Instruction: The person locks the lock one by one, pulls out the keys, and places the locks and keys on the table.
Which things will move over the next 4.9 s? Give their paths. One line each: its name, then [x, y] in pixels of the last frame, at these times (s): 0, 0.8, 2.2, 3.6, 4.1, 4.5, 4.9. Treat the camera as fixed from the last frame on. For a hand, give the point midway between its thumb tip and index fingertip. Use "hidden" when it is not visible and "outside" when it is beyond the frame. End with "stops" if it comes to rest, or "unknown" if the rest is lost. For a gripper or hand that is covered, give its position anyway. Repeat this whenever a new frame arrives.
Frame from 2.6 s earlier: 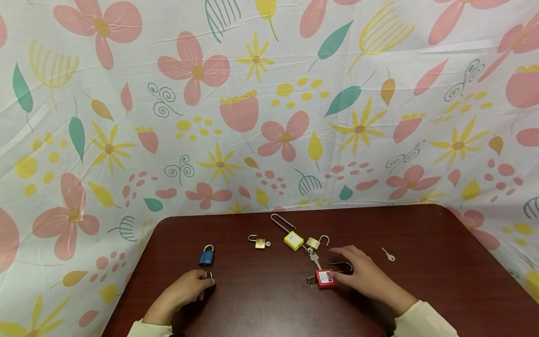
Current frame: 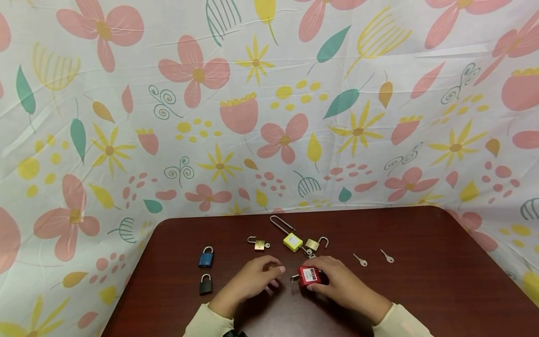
red padlock: [309, 275] [300, 283] [299, 264] [299, 263] [296, 259] [286, 247] [281, 243]
large silver key: [294, 278] hidden [292, 280] [296, 280] [295, 277] [287, 265] [284, 260]
left hand: [293, 268] [310, 281] [309, 263] [309, 258] [306, 249] [296, 243] [290, 237]
right hand: [314, 276] [304, 283] [311, 231] [309, 236] [307, 235] [300, 248] [294, 262]

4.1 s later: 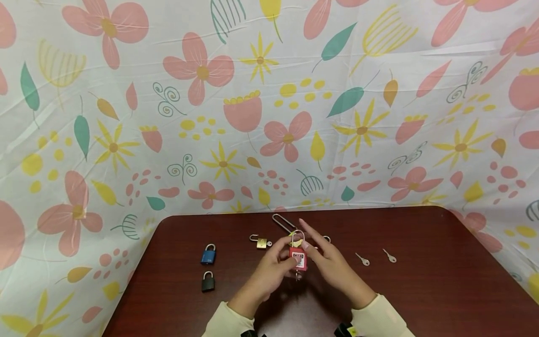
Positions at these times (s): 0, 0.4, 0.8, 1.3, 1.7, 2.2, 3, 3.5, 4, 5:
red padlock: [298, 257] [288, 246] [283, 242] [283, 241] [283, 241] [283, 241] [281, 241] [275, 237] [271, 234] [258, 231]
large silver key: [297, 275] [289, 264] [287, 259] [287, 257] [288, 257] [288, 256] [288, 256] [287, 257] [284, 261] [299, 239]
left hand: [309, 248] [299, 241] [293, 236] [291, 235] [291, 236] [290, 237] [288, 237] [282, 234] [278, 229] [264, 225]
right hand: [310, 234] [302, 247] [296, 260] [295, 263] [296, 263] [296, 262] [298, 262] [298, 264] [296, 267] [310, 247]

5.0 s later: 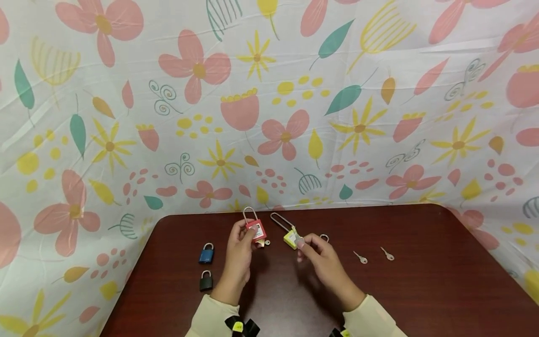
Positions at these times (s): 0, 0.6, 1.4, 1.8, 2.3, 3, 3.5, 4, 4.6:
red padlock: [256, 229] [227, 222] [194, 241] [184, 253] [185, 262] [186, 275] stops
large silver key: [297, 238] [318, 224] [342, 223] [352, 226] [360, 231] [363, 245] stops
left hand: [262, 224] [234, 216] [202, 233] [192, 246] [193, 256] [195, 269] stops
right hand: [308, 245] [327, 231] [354, 230] [365, 231] [375, 235] [376, 245] [377, 247] stops

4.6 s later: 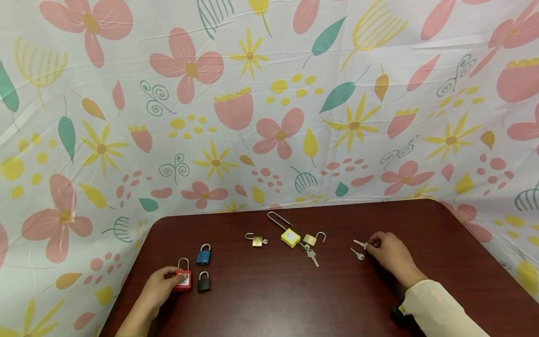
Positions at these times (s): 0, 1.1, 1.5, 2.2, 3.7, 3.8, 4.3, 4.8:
brass padlock: [311, 240] [311, 240] [310, 240] [310, 240] [313, 238] [312, 237] [307, 237] [294, 246]
small round-headed silver key: [307, 247] [307, 247] [307, 247] [307, 247] [311, 246] [311, 245] [305, 246] [293, 257]
left hand: [192, 272] [192, 273] [191, 273] [191, 275] [184, 259] [188, 256] [216, 247] [253, 247]
right hand: [376, 245] [326, 244] [322, 243] [321, 242] [324, 241] [324, 240] [319, 241] [305, 250]

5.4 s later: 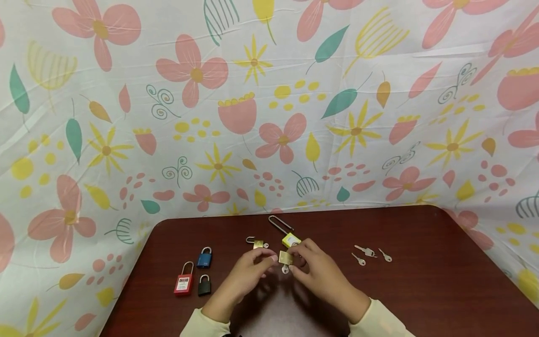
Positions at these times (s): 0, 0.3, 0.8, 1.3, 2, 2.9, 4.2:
left hand: [285, 256] [292, 258] [294, 262] [294, 260] [292, 256] [296, 260] [301, 267]
right hand: [298, 261] [296, 261] [295, 261] [294, 259] [303, 244] [302, 244] [298, 247]

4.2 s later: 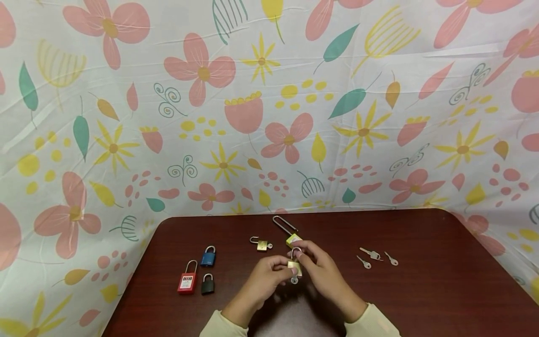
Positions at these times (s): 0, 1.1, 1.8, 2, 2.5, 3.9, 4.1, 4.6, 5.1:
brass padlock: [295, 268] [293, 264] [290, 264] [289, 262] [286, 255] stops
small round-headed silver key: [294, 279] [291, 276] [290, 276] [290, 275] [288, 268] [289, 263] stops
left hand: [305, 269] [303, 264] [301, 264] [301, 263] [297, 255] [292, 251] stops
right hand: [303, 249] [303, 245] [299, 248] [298, 248] [298, 247] [295, 266] stops

